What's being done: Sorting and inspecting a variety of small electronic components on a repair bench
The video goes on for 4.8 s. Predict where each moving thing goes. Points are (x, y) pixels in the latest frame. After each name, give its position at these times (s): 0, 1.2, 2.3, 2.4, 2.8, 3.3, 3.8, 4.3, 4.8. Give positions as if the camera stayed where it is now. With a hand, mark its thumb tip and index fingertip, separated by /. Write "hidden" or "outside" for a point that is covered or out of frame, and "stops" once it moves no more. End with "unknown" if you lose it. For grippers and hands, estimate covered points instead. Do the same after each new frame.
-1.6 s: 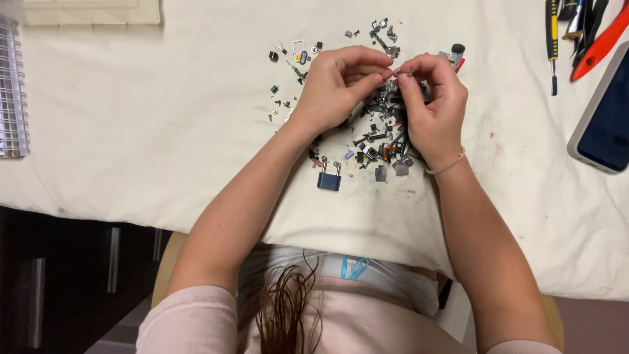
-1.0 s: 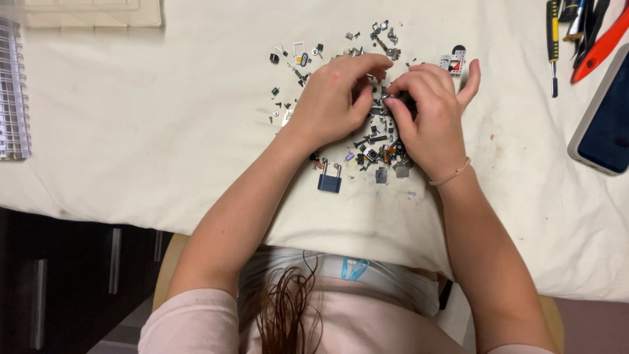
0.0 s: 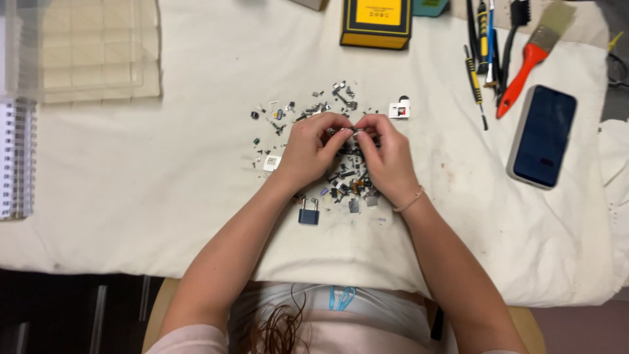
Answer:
left hand: (350, 130)/(353, 126) (339, 124)/(347, 122) (345, 132)/(349, 125) (346, 134)/(349, 127) (345, 136)/(347, 130) (347, 136)/(349, 134) (347, 136)/(355, 129) (345, 134)/(349, 132) (354, 140)/(352, 138)
right hand: (360, 132)/(357, 127) (368, 136)/(355, 123) (356, 131)/(352, 129) (357, 132)/(355, 127) (348, 140)/(349, 128) (360, 134)/(351, 131) (357, 135)/(357, 128) (356, 133)/(352, 125) (352, 136)/(355, 138)

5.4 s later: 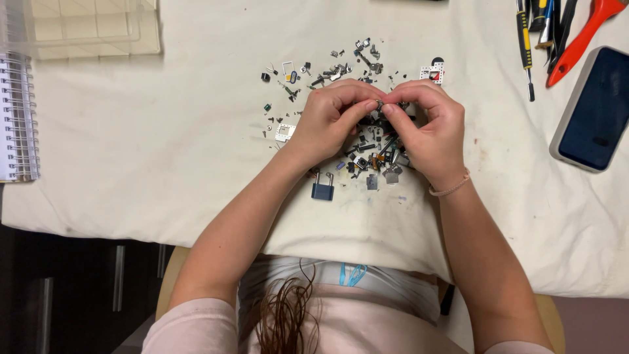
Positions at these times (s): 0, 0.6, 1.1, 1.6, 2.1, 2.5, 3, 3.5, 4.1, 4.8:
small gray oval piece: hidden hidden hidden (381, 104) (409, 50) stops
left hand: (376, 101)/(382, 102) (372, 112)/(380, 109) (381, 111)/(382, 109) (378, 110)/(382, 117) (341, 111)/(358, 107) (324, 89)/(331, 81) (382, 118)/(383, 82) (371, 105)/(378, 91) (382, 113)/(383, 95) (367, 105)/(371, 99)
right hand: (386, 103)/(387, 101) (388, 102)/(390, 104) (382, 105)/(383, 105) (384, 108)/(385, 108) (418, 48)/(414, 57) (436, 58)/(430, 52) (396, 102)/(403, 92) (386, 108)/(387, 96) (390, 101)/(386, 93) (381, 110)/(377, 95)

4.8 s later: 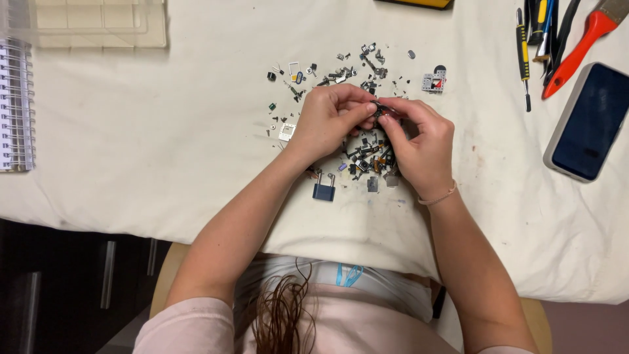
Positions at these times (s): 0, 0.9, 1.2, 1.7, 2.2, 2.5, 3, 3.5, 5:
thin bent antenna wire: hidden (383, 109) (370, 113) (373, 103) (363, 89) (361, 86) (357, 80) hidden (337, 25)
flat black rectangular piece: (385, 110) (389, 111) (402, 104) (404, 107) (401, 117) hidden hidden hidden (420, 45)
left hand: (371, 110)/(375, 104) (380, 113)/(384, 104) (364, 115)/(373, 109) (369, 110)/(376, 99) (361, 91)/(370, 87) (360, 91)/(370, 85) (357, 86)/(368, 82) (338, 38)/(340, 11) (366, 125)/(371, 114)
right hand: (384, 115)/(382, 99) (388, 117)/(387, 114) (406, 107)/(406, 103) (402, 110)/(396, 100) (410, 116)/(392, 108) (408, 108)/(398, 106) (402, 105)/(394, 117) (437, 82)/(440, 59) (389, 127)/(389, 127)

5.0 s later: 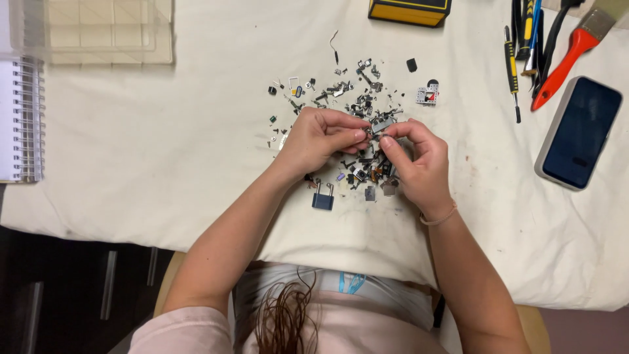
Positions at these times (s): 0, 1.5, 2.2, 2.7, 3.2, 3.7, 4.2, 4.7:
left hand: (363, 136)/(368, 126) (375, 137)/(380, 130) (369, 134)/(366, 149) (374, 135)/(380, 127) (368, 131)/(375, 126) (371, 129)/(377, 126) (366, 139)/(382, 125) (376, 132)/(376, 126)
right hand: (385, 138)/(385, 138) (381, 137)/(385, 135) (397, 128)/(394, 125) (385, 133)/(382, 132) (382, 140)/(381, 131) (387, 144)/(382, 123) (386, 131)/(388, 126) (389, 133)/(383, 126)

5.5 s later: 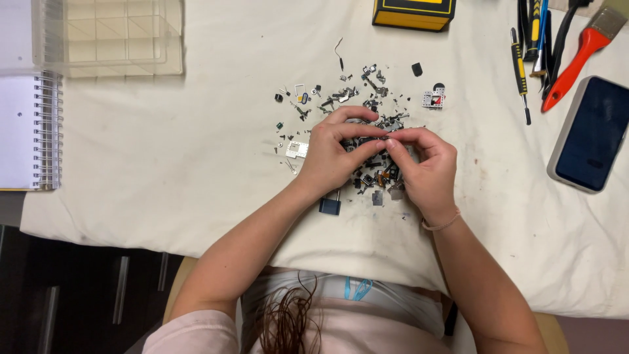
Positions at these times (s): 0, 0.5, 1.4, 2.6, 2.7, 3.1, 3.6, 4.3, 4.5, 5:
yellow and black metal pry tool: (521, 75) (521, 75) (521, 75) (521, 75) (521, 75) (517, 70) (518, 144) (474, 174) (471, 172) (470, 153)
left hand: (382, 143)/(384, 131) (382, 143)/(381, 135) (379, 148)/(375, 147) (381, 146)/(383, 146) (380, 145)/(381, 148) (378, 140)/(377, 140) (376, 145)/(377, 140) (383, 151)/(383, 144) (382, 151)/(382, 142) (387, 145)/(386, 137)
right hand: (387, 141)/(390, 136) (391, 145)/(390, 132) (385, 146)/(384, 141) (386, 143)/(387, 138) (384, 144)/(385, 138) (511, 95)/(507, 106) (464, 146)/(463, 139) (432, 164)/(423, 161) (430, 164)/(419, 161) (434, 151)/(423, 148)

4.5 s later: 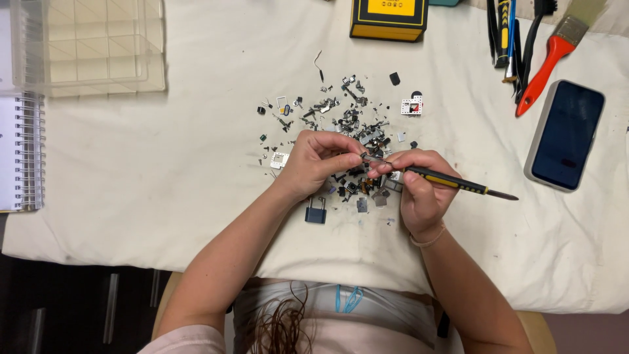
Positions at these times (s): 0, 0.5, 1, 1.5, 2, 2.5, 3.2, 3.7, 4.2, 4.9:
yellow and black metal pry tool: (443, 179) (444, 161) (449, 153) (441, 148) (441, 138) (470, 137) (449, 92) stops
tiny square metal frame: (364, 155) (369, 151) (353, 132) (332, 113) (313, 96) (294, 79) stops
perforated square metal shield: (412, 106) (412, 106) (412, 106) (412, 106) (412, 106) (412, 106) (412, 106) (421, 81) (415, 76) (415, 76)
small black component: hidden hidden hidden hidden hidden hidden hidden (406, 111) (406, 110) (398, 88)
left hand: (361, 161)/(361, 152) (366, 154)/(364, 147) (354, 136)/(351, 121) (294, 77)/(300, 72) (323, 110)/(324, 90) (362, 140)/(369, 140) (330, 133)/(343, 118) (331, 127)/(337, 112) (320, 117)/(323, 102) (311, 114)/(314, 104)
right hand: (406, 173)/(396, 169) (411, 159)/(401, 157) (412, 144)/(409, 147) (392, 140)/(400, 141) (393, 135)/(389, 129) (414, 126)/(413, 116) (435, 123)/(441, 93) (432, 83)/(433, 74) (405, 114)/(405, 110) (415, 105)/(414, 85)

